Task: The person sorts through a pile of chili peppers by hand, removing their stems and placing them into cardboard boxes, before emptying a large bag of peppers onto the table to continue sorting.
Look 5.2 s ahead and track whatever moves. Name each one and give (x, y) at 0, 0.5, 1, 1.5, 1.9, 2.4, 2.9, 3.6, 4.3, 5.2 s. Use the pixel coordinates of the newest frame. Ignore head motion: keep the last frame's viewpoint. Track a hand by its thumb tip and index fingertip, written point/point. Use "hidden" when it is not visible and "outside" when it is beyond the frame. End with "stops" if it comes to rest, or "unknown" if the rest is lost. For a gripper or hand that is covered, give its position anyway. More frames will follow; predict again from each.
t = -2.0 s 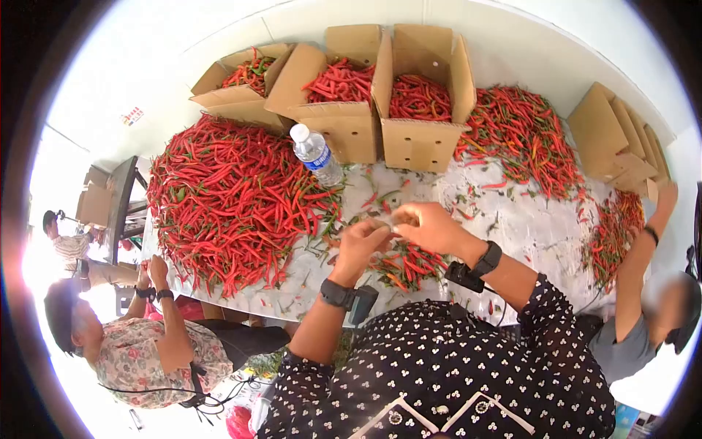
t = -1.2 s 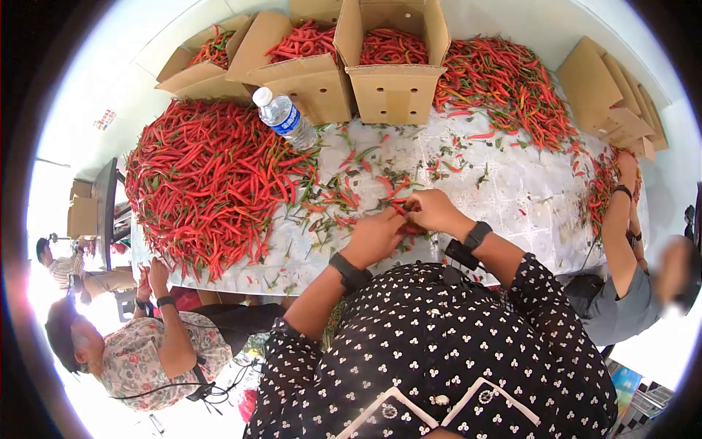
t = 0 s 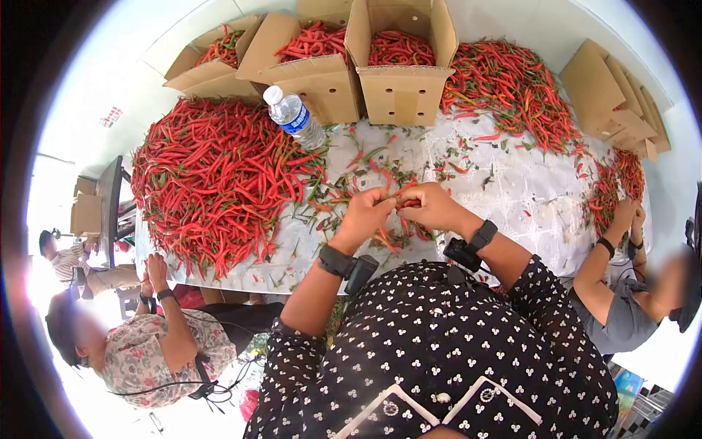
handful of red chili peppers: (409, 202) (407, 206) (406, 210) (404, 214) (447, 204) (450, 206) (431, 200) (422, 190) (428, 198) (418, 192)
left hand: (393, 202)/(393, 205) (333, 210)/(327, 214) (330, 224)/(328, 223) (392, 217)/(388, 216) (322, 207)/(315, 197) (372, 182)/(376, 171) (411, 185)/(404, 180) (402, 186)/(397, 185) (324, 195)/(314, 188) (396, 181)/(399, 181)
right hand: (403, 210)/(399, 203) (413, 218)/(401, 215) (405, 222)/(402, 216) (403, 222)/(403, 214) (438, 195)/(434, 200) (438, 192)/(436, 194) (424, 178)/(419, 185) (409, 195)/(403, 191) (416, 184)/(417, 192) (404, 195)/(404, 199)

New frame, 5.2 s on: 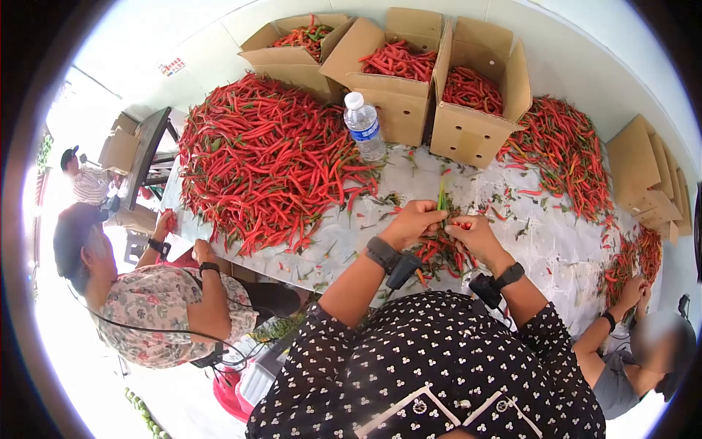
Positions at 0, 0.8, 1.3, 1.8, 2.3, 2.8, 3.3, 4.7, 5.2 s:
handful of red chili peppers: (462, 228) (465, 240) (468, 240) (463, 234) (482, 250) (474, 241) (488, 252) (498, 288) (507, 287)
green chili pepper: (441, 198) (434, 204) (444, 201) (365, 179) hidden hidden hidden hidden hidden
left hand: (445, 213)/(447, 214) (446, 214)/(442, 213) (453, 213)/(444, 215) (381, 181)/(382, 184) (327, 105)/(327, 100) (437, 248)/(440, 235) (467, 250)/(465, 242) (488, 265)/(478, 265) (469, 274)/(455, 271)
right hand: (449, 228)/(447, 231) (454, 232)/(453, 233) (456, 221)/(454, 223) (448, 230)/(447, 232) (475, 255)/(474, 254) (468, 246)/(472, 242) (486, 233)/(482, 239) (490, 289)/(488, 292) (508, 270)/(503, 278)

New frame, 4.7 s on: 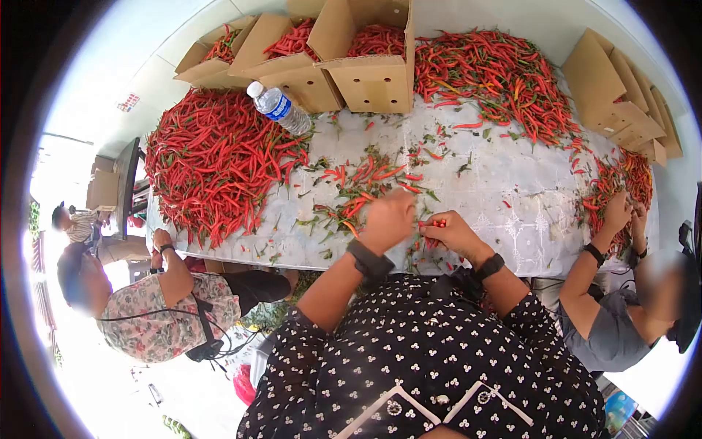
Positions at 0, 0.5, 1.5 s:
handful of red chili peppers: (435, 228) (446, 225) (443, 216)
left hand: (415, 205)/(405, 208) (406, 220)/(391, 219) (421, 237)/(417, 235)
right hand: (425, 230)/(426, 234) (443, 208)/(439, 217) (442, 205)/(439, 210)

